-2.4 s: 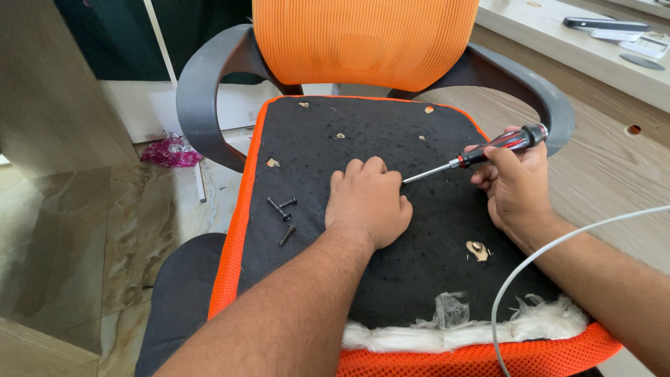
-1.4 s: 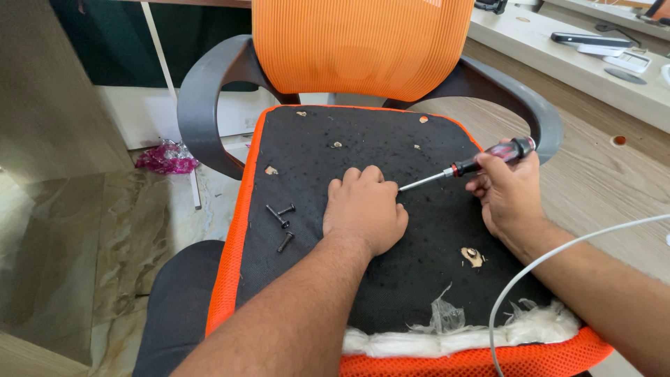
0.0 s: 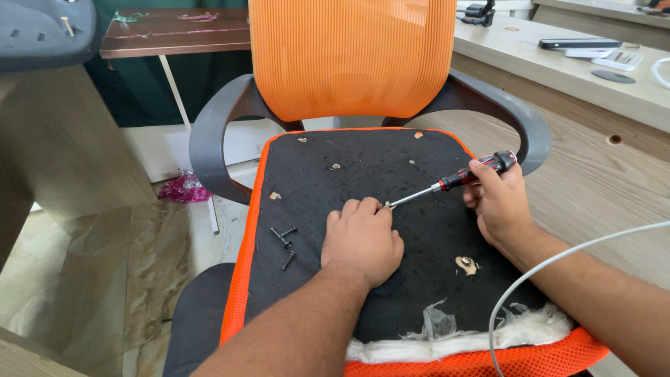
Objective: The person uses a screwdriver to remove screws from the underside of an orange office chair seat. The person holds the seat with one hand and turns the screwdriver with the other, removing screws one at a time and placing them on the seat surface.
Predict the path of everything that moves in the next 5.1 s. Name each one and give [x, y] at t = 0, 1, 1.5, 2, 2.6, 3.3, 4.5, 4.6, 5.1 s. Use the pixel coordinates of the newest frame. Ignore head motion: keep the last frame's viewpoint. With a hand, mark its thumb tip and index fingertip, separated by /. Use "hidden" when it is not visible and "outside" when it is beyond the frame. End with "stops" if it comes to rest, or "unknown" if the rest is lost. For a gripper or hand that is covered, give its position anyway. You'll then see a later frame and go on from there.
left hand: [395, 236]/[385, 220] [389, 242]/[386, 217] [361, 252]/[377, 230] [369, 255]/[378, 230] [404, 242]/[391, 212] [409, 241]/[393, 207] [407, 242]/[393, 213] stops

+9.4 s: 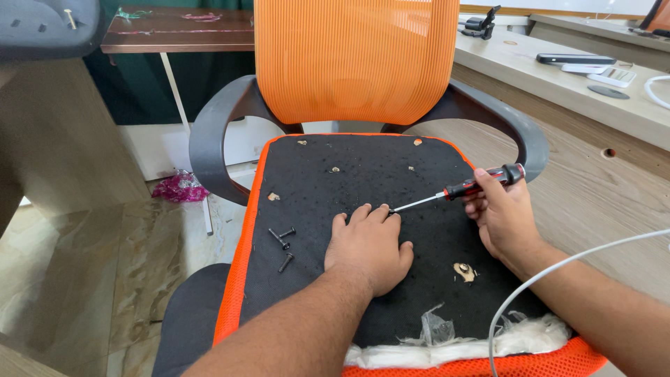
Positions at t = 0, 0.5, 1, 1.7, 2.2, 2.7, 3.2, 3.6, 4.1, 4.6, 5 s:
right hand: [482, 174]/[485, 176] [479, 174]/[484, 176] [479, 173]/[485, 175] [491, 167]/[489, 177] [488, 169]/[489, 177] [483, 184]/[485, 174] [481, 173]/[485, 175] [480, 185]/[486, 175] [480, 169]/[482, 180] [482, 167]/[478, 188] [482, 167]/[476, 186]

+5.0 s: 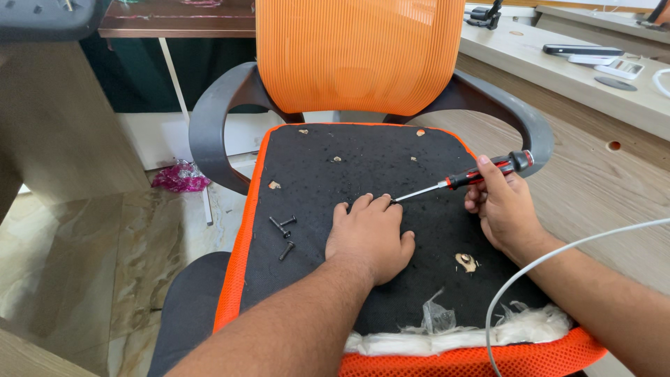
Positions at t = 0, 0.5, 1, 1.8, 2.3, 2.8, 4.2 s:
right hand: [486, 158]/[479, 178] [483, 159]/[478, 178] [482, 159]/[477, 177] [482, 158]/[477, 177] [483, 157]/[477, 176] [480, 174]/[472, 158] [479, 169]/[481, 163]

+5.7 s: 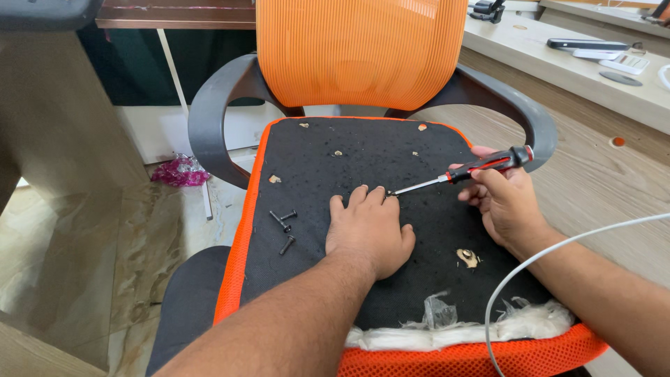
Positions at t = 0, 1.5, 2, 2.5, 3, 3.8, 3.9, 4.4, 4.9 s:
right hand: [479, 173]/[478, 154] [477, 167]/[475, 157] [477, 164]/[478, 148] [474, 163]/[474, 166] [475, 163]/[473, 157] [473, 160]/[477, 171] [473, 160]/[477, 170] [474, 160]/[475, 173] [480, 168]/[475, 161]

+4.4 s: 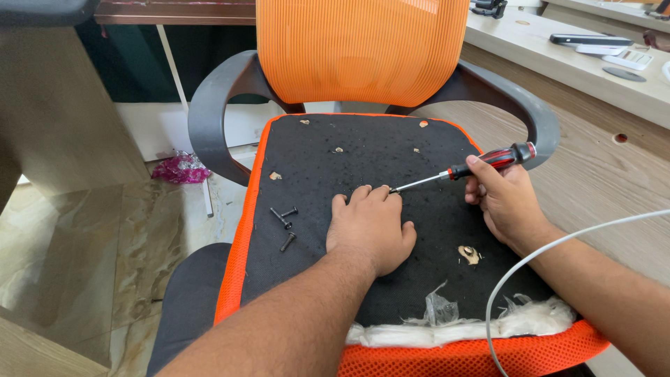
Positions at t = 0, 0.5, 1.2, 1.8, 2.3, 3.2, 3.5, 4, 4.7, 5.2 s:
right hand: [474, 158]/[475, 171] [480, 166]/[475, 159] [478, 163]/[474, 156] [472, 171]/[474, 150] [469, 167]/[479, 149] [473, 164]/[478, 152] [475, 166]/[476, 157] [477, 166]/[481, 156] [479, 162]/[481, 152] [476, 162]/[476, 152]

